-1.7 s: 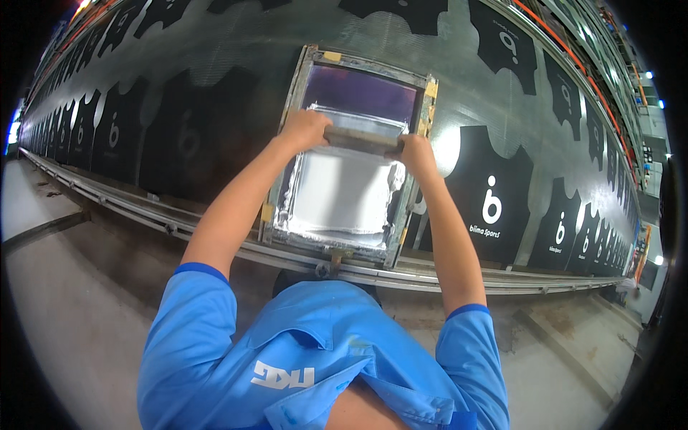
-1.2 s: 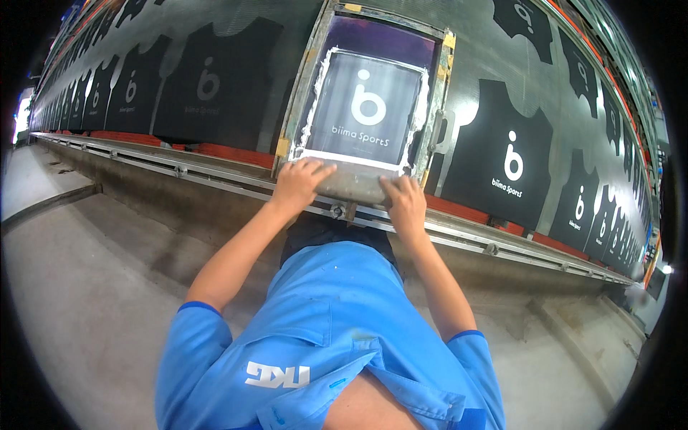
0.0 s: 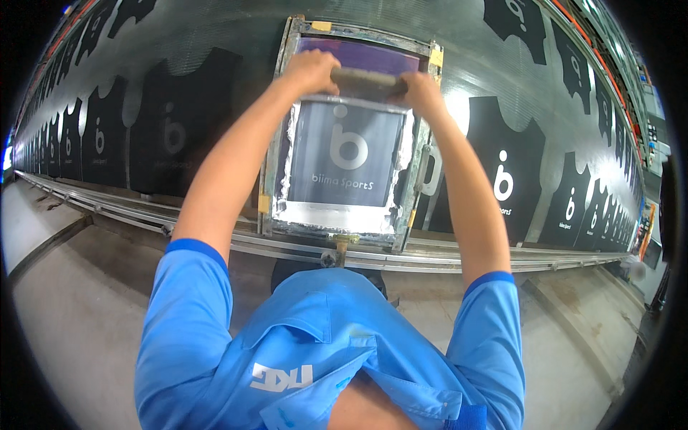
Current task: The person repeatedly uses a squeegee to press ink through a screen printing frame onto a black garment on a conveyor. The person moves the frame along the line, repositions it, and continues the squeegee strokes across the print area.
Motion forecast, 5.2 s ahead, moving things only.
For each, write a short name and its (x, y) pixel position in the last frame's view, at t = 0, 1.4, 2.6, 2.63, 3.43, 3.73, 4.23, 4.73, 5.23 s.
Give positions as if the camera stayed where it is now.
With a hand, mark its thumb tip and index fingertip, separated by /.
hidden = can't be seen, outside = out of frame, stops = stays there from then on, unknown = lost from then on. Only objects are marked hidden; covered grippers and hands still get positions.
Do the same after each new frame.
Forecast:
metal screen printing frame: (350, 134) (350, 134) (273, 129) (261, 127) (224, 123) (227, 120) (218, 124) (212, 125) (212, 125)
squeegee: (368, 83) (370, 85) (277, 216) (264, 210) (223, 186) (197, 171) (201, 119) (222, 65) (219, 115)
left hand: (334, 94)/(334, 73) (355, 101)/(333, 79) (252, 221)/(249, 208) (237, 216)/(232, 203) (195, 188)/(201, 184) (178, 181)/(177, 171) (182, 137)/(181, 123) (194, 83)/(201, 64) (191, 126)/(193, 115)
right hand: (392, 100)/(400, 88) (447, 136)/(452, 130) (378, 115)/(379, 109) (360, 112)/(361, 107) (307, 104)/(310, 101) (299, 103)/(304, 99) (285, 115)/(289, 110) (245, 70)/(251, 46) (244, 120)/(252, 107)

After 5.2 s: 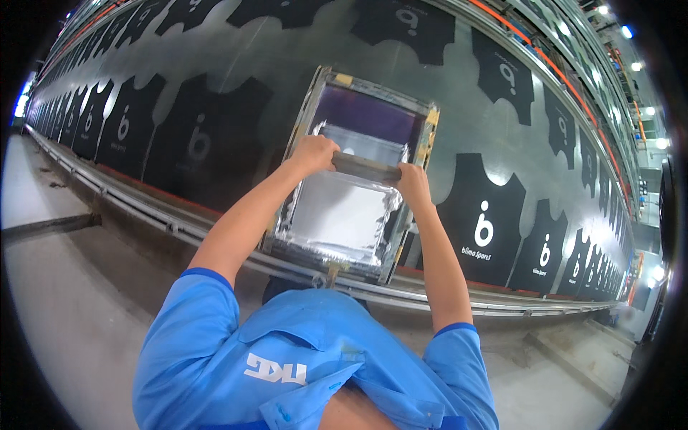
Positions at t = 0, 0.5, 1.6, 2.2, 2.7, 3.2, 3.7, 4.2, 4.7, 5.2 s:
metal screen printing frame: (353, 174) (353, 174) (353, 174) (353, 174) (353, 174) (351, 172) (357, 173) (347, 177) (340, 163) (334, 160)
squeegee: (364, 169) (335, 260) (375, 134) (340, 241) (352, 221) (376, 125) (361, 202) (348, 247) (341, 229) (341, 191)
left hand: (330, 169)/(332, 157) (298, 259)/(311, 248) (343, 135)/(342, 121) (316, 233)/(314, 223) (339, 227)/(326, 205) (361, 134)/(352, 115) (331, 201)/(341, 194) (318, 249)/(320, 236) (311, 230)/(311, 226) (306, 198)/(308, 195)
right hand: (388, 182)/(398, 172) (373, 275)/(366, 261) (399, 148)/(408, 142) (370, 246)/(376, 241) (364, 235)/(383, 219) (424, 191)/(425, 189) (430, 180)/(431, 177) (432, 177)/(430, 174) (412, 172)/(410, 167) (401, 170)/(402, 163)

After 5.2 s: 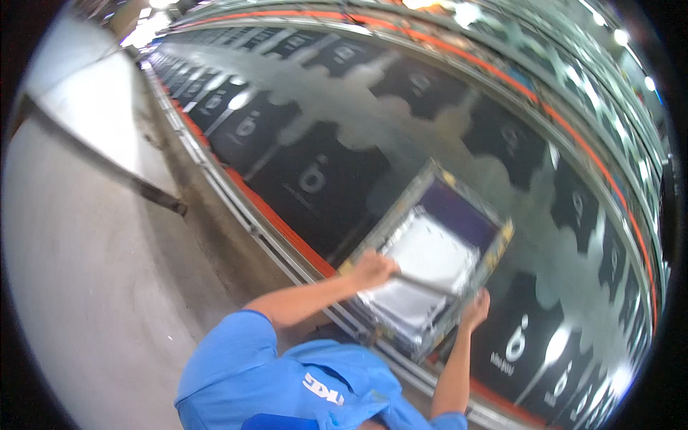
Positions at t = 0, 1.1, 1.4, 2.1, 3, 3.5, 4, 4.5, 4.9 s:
squeegee: (421, 285) (444, 250) (404, 305) (436, 260) (418, 284) (407, 304) (432, 274) (455, 239) (403, 312)
left hand: (389, 275)/(392, 273) (416, 241)/(421, 232) (378, 288)/(383, 286) (405, 250)/(413, 240) (391, 270)/(394, 265) (388, 303)/(387, 286) (415, 272)/(411, 255) (436, 239)/(439, 226) (376, 305)/(390, 299)
right hand: (479, 295)/(483, 289) (460, 269)/(471, 263) (427, 323)/(432, 317) (457, 280)/(466, 273) (438, 303)/(446, 298) (411, 319)/(430, 317) (462, 282)/(470, 281) (478, 292)/(477, 291) (485, 285)/(486, 281)

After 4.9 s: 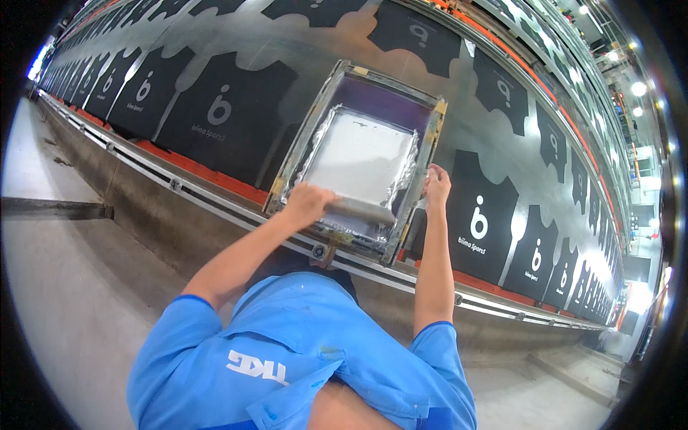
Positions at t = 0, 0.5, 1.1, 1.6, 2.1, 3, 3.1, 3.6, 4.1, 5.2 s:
metal screen printing frame: (360, 161) (280, 121) (230, 103) (231, 111) stops
squeegee: (355, 211) (261, 182) (204, 152) (256, 67) (259, 74) (200, 159) (219, 123) (263, 63) (230, 114) (241, 87)
left hand: (323, 211)/(336, 200) (233, 184)/(231, 171) (176, 150)/(186, 143) (229, 71)/(238, 63) (230, 76)/(239, 69) (174, 153)/(184, 147) (193, 121)/(201, 116) (237, 66)/(245, 57) (207, 112)/(212, 105) (227, 90)/(224, 81)
right hand: (432, 169)/(430, 166) (359, 132)/(358, 131) (292, 114)/(295, 114) (276, 91)/(286, 74) (274, 85)/(290, 76) (223, 177)/(223, 160) (237, 134)/(245, 129) (276, 75)/(295, 64) (249, 124)/(258, 117) (277, 107)/(290, 104)

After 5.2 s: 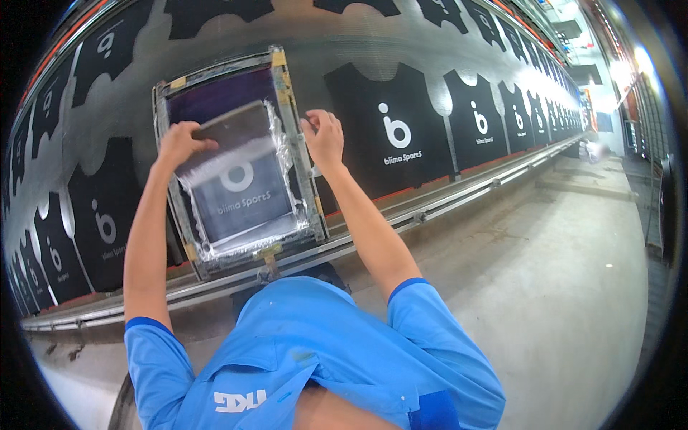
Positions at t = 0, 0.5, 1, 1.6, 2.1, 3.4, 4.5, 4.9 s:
squeegee: (228, 132) (229, 117) (270, 244) (261, 234) (247, 178) (246, 171) (230, 102) (233, 123)
left hand: (217, 146)/(198, 140) (206, 135)/(207, 118) (246, 266)/(249, 246) (240, 253)/(227, 243) (215, 201)/(216, 192) (213, 189)/(211, 179) (197, 122)/(197, 106) (204, 144)/(200, 128)
right hand: (298, 126)/(306, 116) (307, 128)/(300, 129) (310, 116)/(307, 115) (306, 126)/(301, 124) (310, 128)/(306, 126) (274, 168)/(276, 152) (258, 105)/(264, 82) (262, 121)/(269, 107)

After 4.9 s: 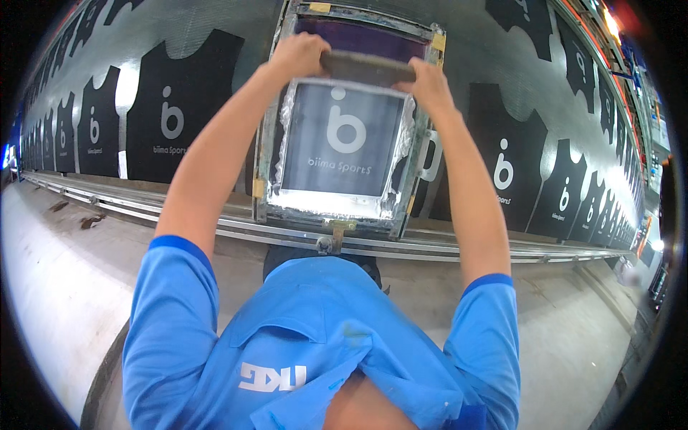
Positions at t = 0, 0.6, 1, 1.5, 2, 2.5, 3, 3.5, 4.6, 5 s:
metal screen printing frame: (348, 123) (348, 123) (348, 123) (348, 119) (355, 117) (306, 117) (184, 108) (196, 106) (184, 115) (184, 115)
squeegee: (365, 70) (340, 189) (348, 173) (373, 56) (361, 127) (310, 210) (187, 180) (179, 104) (182, 137) (174, 199)
left hand: (323, 75)/(325, 56) (312, 189)/(306, 179) (330, 180)/(312, 159) (350, 66)/(337, 44) (324, 135)/(332, 121) (269, 208)/(273, 198) (163, 185)/(163, 177) (156, 119)/(157, 110) (159, 137)/(162, 131) (150, 197)/(156, 187)
right hand: (397, 86)/(412, 76) (371, 198)/(381, 189) (363, 185)/(383, 166) (435, 136)/(435, 131) (441, 120)/(438, 115) (415, 103)/(412, 99) (259, 90)/(263, 89) (251, 99)/(256, 94) (202, 142)/(207, 132) (207, 209)/(193, 191)

